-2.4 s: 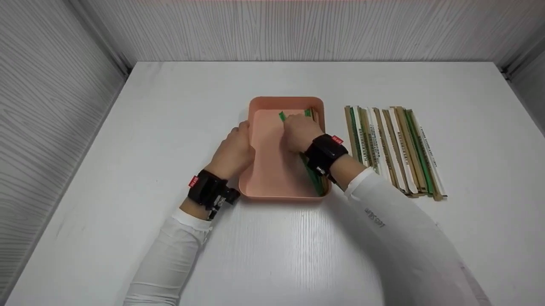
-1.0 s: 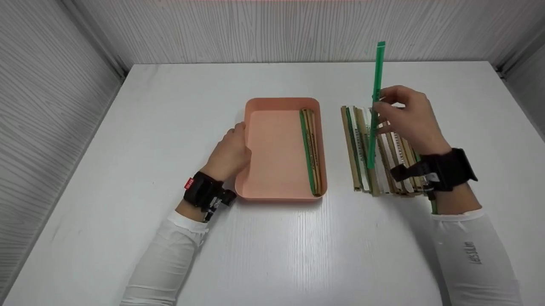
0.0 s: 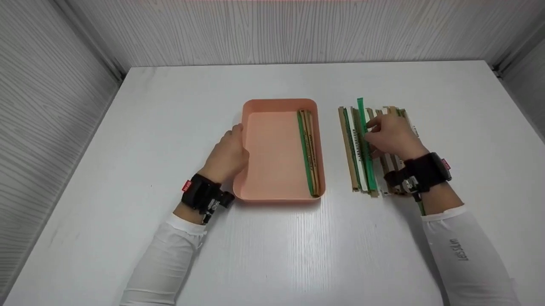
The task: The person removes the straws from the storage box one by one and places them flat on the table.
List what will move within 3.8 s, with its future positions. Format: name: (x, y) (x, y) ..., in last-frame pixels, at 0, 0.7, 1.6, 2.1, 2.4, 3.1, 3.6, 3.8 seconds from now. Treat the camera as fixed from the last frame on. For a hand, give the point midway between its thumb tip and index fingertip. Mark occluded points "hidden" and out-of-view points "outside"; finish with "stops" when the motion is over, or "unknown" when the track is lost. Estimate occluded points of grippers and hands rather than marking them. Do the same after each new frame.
green wrapped straw: (367, 144) (363, 148) (357, 132) stops
green wrapped straw: (305, 153) (305, 153) (305, 153) (305, 153) (305, 153) (301, 154) (292, 141) hidden
right hand: (362, 126) (359, 132) (335, 117) (294, 118) (294, 124) (290, 130) (284, 130) unknown

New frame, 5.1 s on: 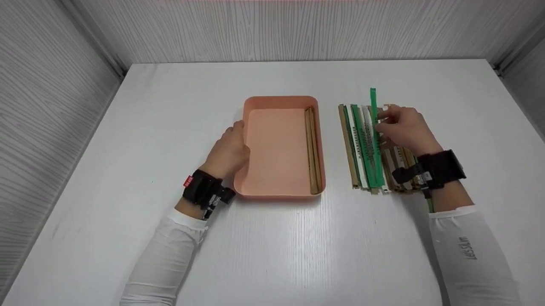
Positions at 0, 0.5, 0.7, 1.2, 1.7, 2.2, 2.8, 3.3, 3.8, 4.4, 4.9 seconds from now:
green wrapped straw: (376, 137) (372, 142) (370, 145) (369, 146) (369, 146) (362, 133) stops
brown paper-wrapped straw: (310, 150) (310, 150) (310, 150) (310, 150) (310, 150) (310, 150) (310, 150) (308, 156) (307, 157) (296, 143) hidden
right hand: (369, 117) (367, 124) (368, 126) (365, 130) (364, 129) (334, 114) (298, 111) (288, 122) stops

